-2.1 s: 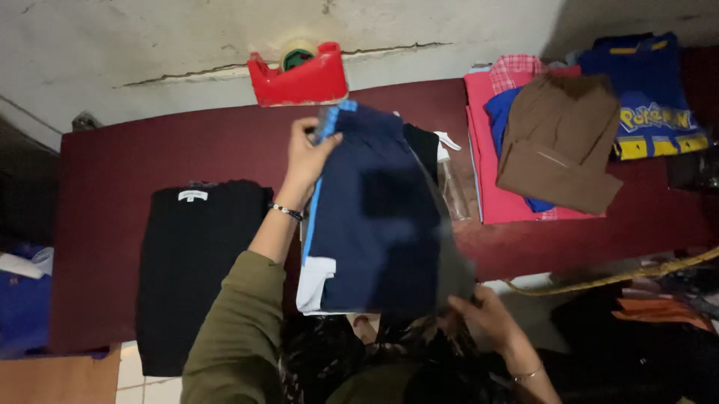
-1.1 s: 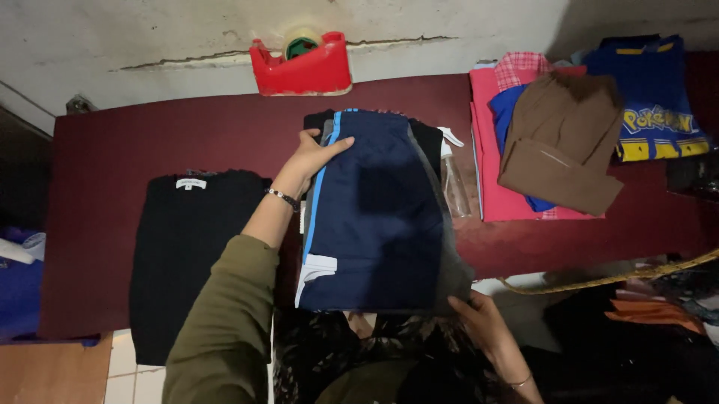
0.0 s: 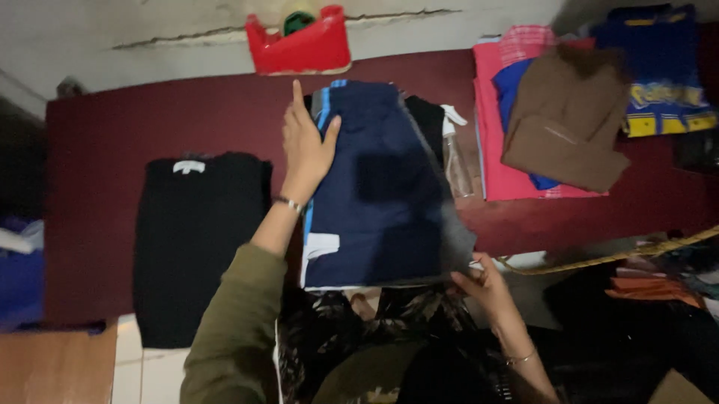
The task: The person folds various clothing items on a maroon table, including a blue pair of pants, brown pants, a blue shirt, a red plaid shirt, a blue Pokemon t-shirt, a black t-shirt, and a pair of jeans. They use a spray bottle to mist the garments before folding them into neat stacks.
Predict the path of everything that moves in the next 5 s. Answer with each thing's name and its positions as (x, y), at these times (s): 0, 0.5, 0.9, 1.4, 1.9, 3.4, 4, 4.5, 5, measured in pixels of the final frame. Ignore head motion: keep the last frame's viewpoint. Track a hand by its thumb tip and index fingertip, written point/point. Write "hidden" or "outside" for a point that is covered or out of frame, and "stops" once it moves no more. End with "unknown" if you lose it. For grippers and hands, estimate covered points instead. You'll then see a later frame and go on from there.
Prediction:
folded grey pants: (455, 238) (456, 253) (466, 258) (467, 253) (454, 263) (303, 141) stops
left hand: (338, 120)/(289, 82) (463, 231)/(473, 224) (463, 238)/(489, 234) (455, 240)/(483, 238) (449, 252)/(458, 243) (337, 281)/(308, 255) (303, 297)/(328, 289) (334, 268)/(302, 238) (323, 261)/(312, 264)
right hand: (456, 276)/(460, 261) (451, 281)/(452, 281) (467, 272)/(477, 259) (458, 275)/(474, 254) (449, 272)/(457, 266) (412, 274)/(422, 264) (444, 211)/(445, 216) (373, 112)/(388, 95) (400, 100)/(431, 55)

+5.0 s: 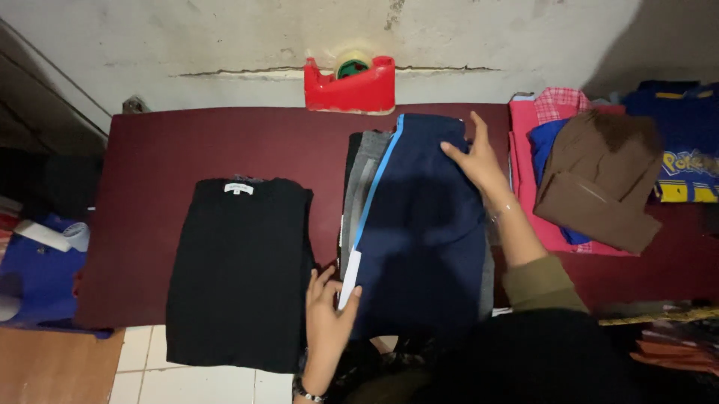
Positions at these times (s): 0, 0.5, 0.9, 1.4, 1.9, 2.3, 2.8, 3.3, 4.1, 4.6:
folded grey pants: (361, 180) (361, 180) (361, 180) (361, 180) (361, 180) (368, 144) (372, 140) (358, 167) stops
left hand: (357, 289)/(345, 292) (356, 291)/(345, 295) (352, 285)/(341, 291) (374, 218)/(355, 214) (384, 175)/(362, 174) (344, 133)/(347, 139) (379, 147)/(362, 142) (376, 262)/(381, 225) (366, 324)/(374, 305) (343, 322)/(361, 303)
right hand: (443, 148)/(475, 111) (455, 281)/(423, 263) (514, 312)/(498, 294) (493, 273)/(501, 253) (465, 213)/(466, 189) (444, 165)/(456, 132) (435, 165)/(459, 127) (445, 260)/(454, 221) (495, 268)/(507, 263) (505, 323)/(466, 292)

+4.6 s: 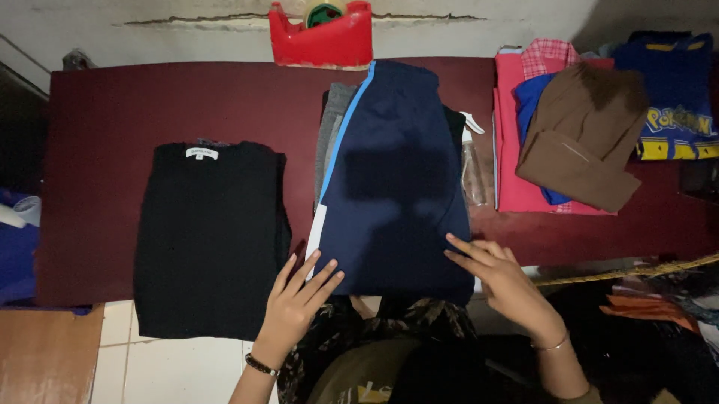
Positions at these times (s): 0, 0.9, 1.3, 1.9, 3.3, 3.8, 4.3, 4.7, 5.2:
clear spray bottle with white trigger: (473, 163) (473, 163) (473, 163) (473, 163) (473, 163) (473, 163) (471, 174) (503, 216) (419, 329)
left hand: (322, 290)/(340, 270) (304, 283)/(320, 274) (313, 279)/(316, 276) (312, 277)/(314, 273) (327, 277)/(310, 282) (318, 262)/(307, 271) (319, 250)/(312, 245) (315, 243)/(311, 244) (282, 233)/(305, 226)
right hand: (485, 282)/(447, 253) (478, 294)/(447, 272) (474, 271)/(460, 258) (477, 291)/(471, 256) (471, 267)/(481, 249) (491, 259)/(495, 241) (464, 151)/(475, 125) (490, 175)/(483, 166) (398, 338)/(401, 298)

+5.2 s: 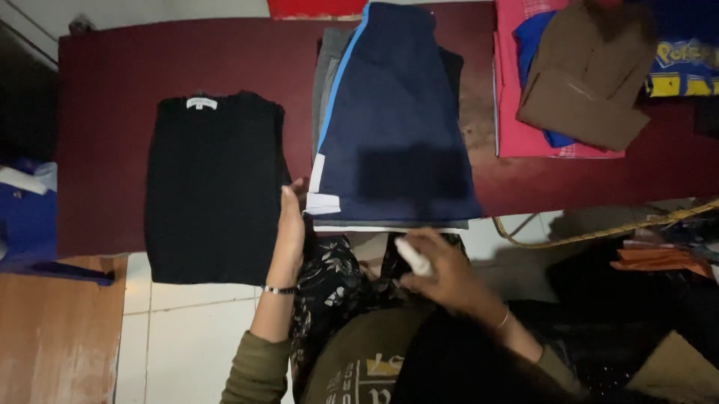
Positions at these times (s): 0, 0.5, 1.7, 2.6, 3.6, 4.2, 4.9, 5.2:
navy pants with light blue stripe: (395, 118) (393, 129) (406, 120) (389, 131) (396, 128) (397, 129) (390, 129) (392, 135)
clear spray bottle with white trigger: (420, 267) (503, 266) (506, 201) (497, 187) (477, 116) stops
left hand: (286, 188)/(308, 182) (419, 237)/(435, 224) (421, 158)/(427, 137) (454, 218)/(463, 188) (328, 213)/(315, 218) (324, 197)/(309, 201) (335, 117)/(308, 111) (341, 102)/(310, 101)
right hand: (401, 279)/(403, 242) (530, 243)/(500, 214) (498, 177)/(503, 154) (489, 168)/(498, 147) (467, 210)/(481, 212) (474, 219)/(479, 218) (460, 122)/(458, 105) (446, 95)/(457, 81)

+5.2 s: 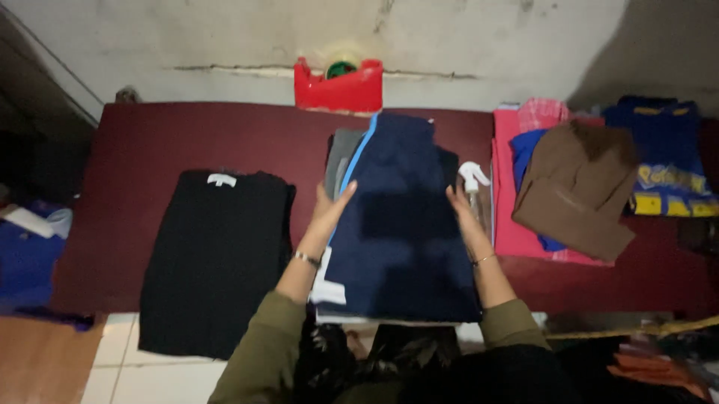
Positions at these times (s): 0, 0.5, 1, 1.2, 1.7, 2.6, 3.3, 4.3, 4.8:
navy pants with light blue stripe: (399, 222) (397, 206) stops
brown pants: (575, 191) (575, 191) (575, 191) (582, 195) (593, 194) (589, 177) (584, 209) (591, 214) (587, 219)
left hand: (354, 186)/(325, 179) (330, 178)/(294, 170) (291, 249)/(296, 235) (421, 257)/(433, 249) (545, 215)/(533, 207) (558, 189)/(538, 185) (529, 250)/(535, 248) (546, 278)/(566, 223) (526, 245)/(559, 254)
right hand: (450, 189)/(460, 176) (476, 173)/(460, 167) (622, 242)/(642, 250) (612, 251)/(623, 258) (624, 269)/(638, 265) (614, 223)/(611, 222) (592, 252)/(624, 248) (580, 257)/(589, 249) (608, 299)/(591, 257)

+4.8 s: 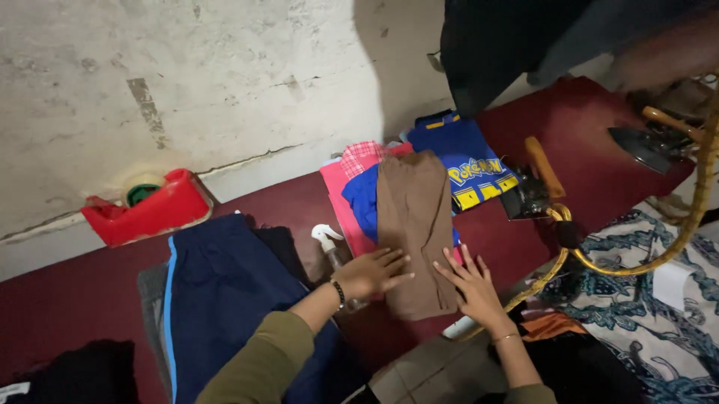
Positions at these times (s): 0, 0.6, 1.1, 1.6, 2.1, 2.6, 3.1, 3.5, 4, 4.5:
brown pants: (415, 233) (406, 211) (411, 210) (417, 215) (419, 217) (406, 211) (409, 209) (421, 241) (416, 239) (415, 237)
left hand: (385, 278)/(412, 272) (378, 235)/(369, 239) (400, 245)/(383, 231) (410, 264)/(406, 239) (415, 284)/(401, 232) (384, 212)/(372, 222) (393, 230)/(379, 220) (386, 300)/(416, 289) (400, 250)/(404, 246) (383, 291)/(396, 277)
right hand: (464, 289)/(434, 262) (439, 227)/(445, 237) (456, 220)/(461, 226) (473, 241)/(474, 241) (473, 244)/(473, 244) (438, 204)/(447, 207) (445, 235)/(448, 228) (462, 298)/(455, 278) (421, 281)/(420, 261) (477, 304)/(454, 268)

